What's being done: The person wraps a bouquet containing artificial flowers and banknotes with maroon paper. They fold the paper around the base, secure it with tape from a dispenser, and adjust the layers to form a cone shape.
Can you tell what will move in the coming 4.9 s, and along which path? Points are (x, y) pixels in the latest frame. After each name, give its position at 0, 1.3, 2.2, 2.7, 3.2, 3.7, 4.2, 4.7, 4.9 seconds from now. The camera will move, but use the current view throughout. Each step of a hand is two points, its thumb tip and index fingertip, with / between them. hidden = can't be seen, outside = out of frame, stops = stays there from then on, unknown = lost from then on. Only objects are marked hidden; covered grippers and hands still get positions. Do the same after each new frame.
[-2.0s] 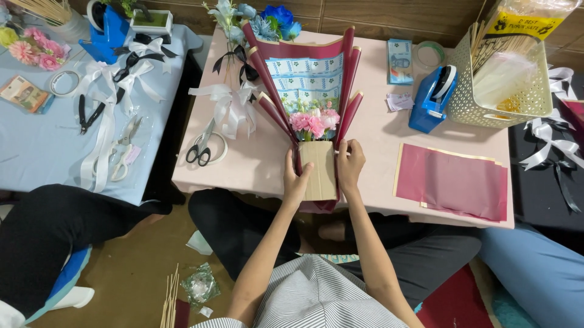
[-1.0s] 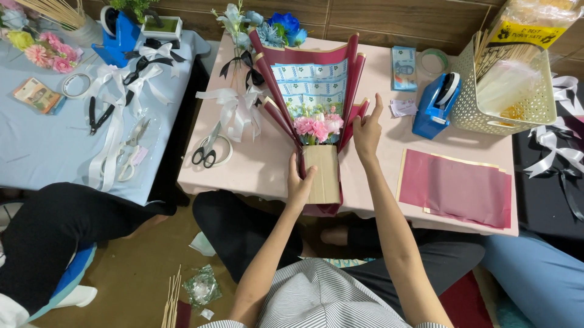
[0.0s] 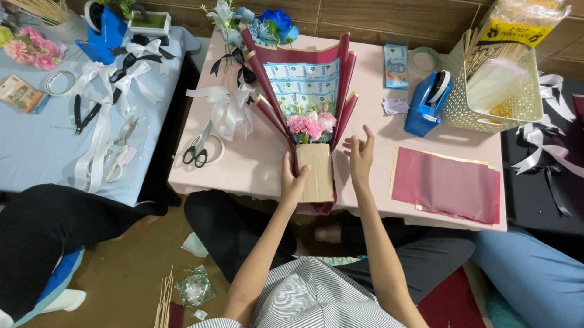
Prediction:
maroon-wrapped bouquet of banknotes and flowers: (308, 117) (323, 92) (324, 98) (317, 97) (313, 99) (317, 99) (322, 106) (332, 99) (330, 104)
left hand: (310, 161)/(286, 149) (316, 154)/(299, 128) (315, 157)/(298, 133) (310, 157)/(292, 132) (308, 157)/(290, 133) (309, 155)/(295, 133) (313, 148)/(299, 133) (324, 169)/(317, 150) (324, 170)/(315, 153)
right hand: (355, 137)/(366, 126) (331, 176)/(337, 154) (333, 171)/(358, 144) (323, 173)/(342, 149) (320, 174)/(337, 151) (339, 171)/(343, 154) (325, 177)/(339, 155) (332, 171)/(344, 151) (326, 176)/(341, 154)

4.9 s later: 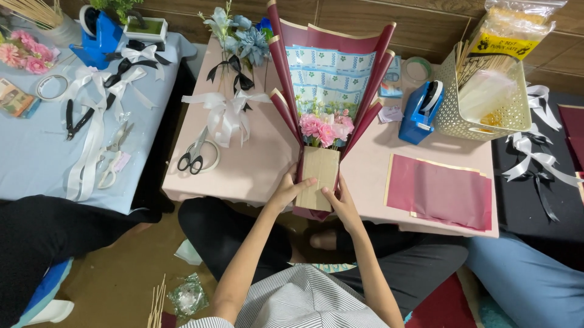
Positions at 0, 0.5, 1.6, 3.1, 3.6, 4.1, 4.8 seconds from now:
maroon wrapping paper sheet: (436, 190) (436, 190) (357, 178) (322, 178) stops
left hand: (320, 179)/(311, 162) (323, 172)/(304, 159) (326, 174)/(320, 159) (307, 166)/(300, 144) (305, 165)/(301, 151) (304, 164)/(299, 153) (322, 150)/(312, 145)
right hand: (321, 184)/(336, 163) (332, 176)/(338, 168) (311, 196)/(314, 184) (324, 190)/(329, 172) (319, 188)/(324, 171) (329, 183)/(342, 164) (343, 166)/(343, 165)

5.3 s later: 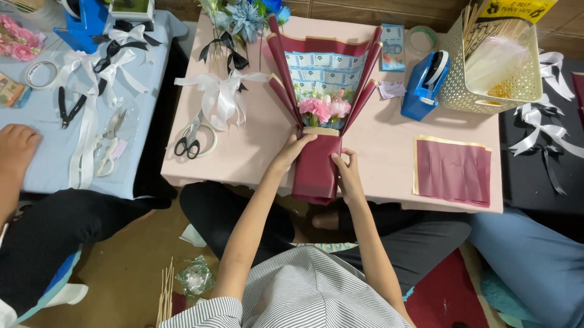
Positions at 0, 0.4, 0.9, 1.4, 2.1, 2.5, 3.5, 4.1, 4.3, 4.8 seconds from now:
maroon-wrapped bouquet of banknotes and flowers: (322, 103) (319, 105) (317, 106) (314, 98) (314, 98) (314, 92) (314, 88) (326, 81) (333, 81) (338, 82)
maroon wrapping paper sheet: (318, 166) (321, 169) (322, 169) (323, 166) (318, 161) (318, 154) (322, 149) (326, 160) (326, 162) (326, 166)
left hand: (330, 131)/(304, 121) (324, 127)/(308, 125) (322, 129)/(304, 128) (316, 124)/(300, 122) (312, 139)/(301, 138) (306, 130)/(297, 126) (321, 128)/(304, 125) (323, 145)/(312, 129) (324, 152)/(315, 131) (325, 159)/(312, 127)
right hand: (333, 154)/(339, 150) (337, 155)/(340, 151) (334, 155)/(341, 150) (330, 153)/(330, 148) (324, 145)/(326, 146) (325, 138)/(327, 141) (326, 132)/(329, 132) (334, 148)/(337, 132) (333, 153)/(341, 129) (333, 162)/(346, 128)

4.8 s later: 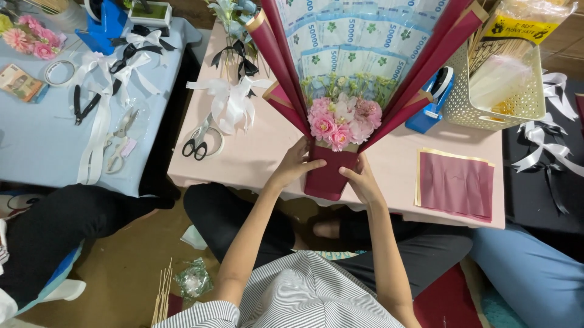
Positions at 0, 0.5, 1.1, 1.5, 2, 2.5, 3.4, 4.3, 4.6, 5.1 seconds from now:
maroon-wrapped bouquet of banknotes and flowers: (345, 91) (348, 92) (352, 92) (357, 94) (348, 95) (354, 94) (356, 94) (362, 93) (350, 94) (331, 99)
left hand: (329, 165)/(317, 133) (328, 164)/(320, 135) (331, 159)/(318, 133) (329, 161)/(320, 134) (330, 163)/(325, 138) (331, 162)/(327, 138) (331, 164)/(327, 140) (334, 156)/(308, 120) (335, 157)/(331, 148) (323, 147)/(323, 135)
right hand: (336, 168)/(351, 136) (337, 170)/(349, 138) (336, 169)/(346, 139) (332, 168)/(341, 143) (336, 168)/(340, 143) (340, 170)/(345, 144) (341, 171)/(344, 147) (339, 164)/(352, 149) (334, 163)/(355, 140) (347, 171)/(344, 152)

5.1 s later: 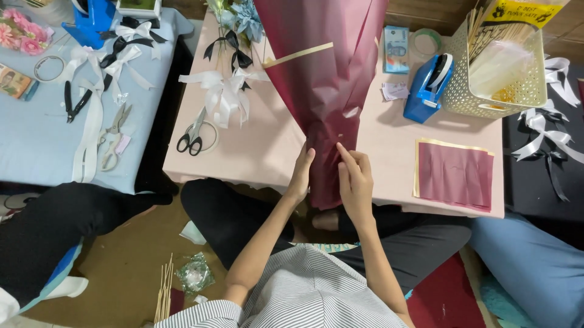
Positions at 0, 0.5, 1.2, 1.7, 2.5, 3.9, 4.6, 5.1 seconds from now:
left hand: (317, 140)/(318, 127) (334, 161)/(324, 144) (332, 155)/(322, 136) (334, 153)/(318, 132) (329, 151)/(313, 130) stops
right hand: (343, 163)/(339, 144) (333, 163)/(329, 149) (332, 159)/(371, 128) (332, 152)/(367, 126) (432, 96)/(433, 100) (424, 109)/(426, 111) (365, 144)/(362, 133) (334, 145)/(319, 106)

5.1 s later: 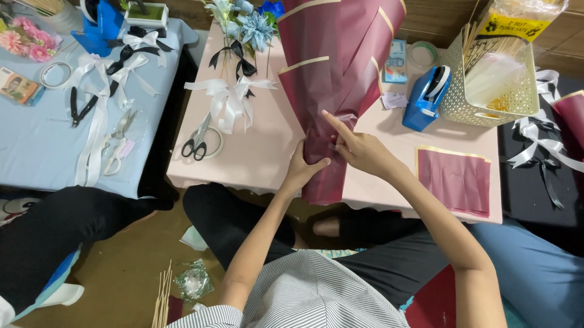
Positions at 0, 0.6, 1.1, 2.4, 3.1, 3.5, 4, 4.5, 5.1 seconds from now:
right hand: (340, 150)/(326, 113) (338, 147)/(324, 110) (331, 143)/(351, 95) (436, 102)/(432, 104) (429, 108)/(434, 112) (423, 115)/(425, 120) (424, 115)/(426, 119) (377, 150)/(394, 140) (328, 174)/(368, 150)

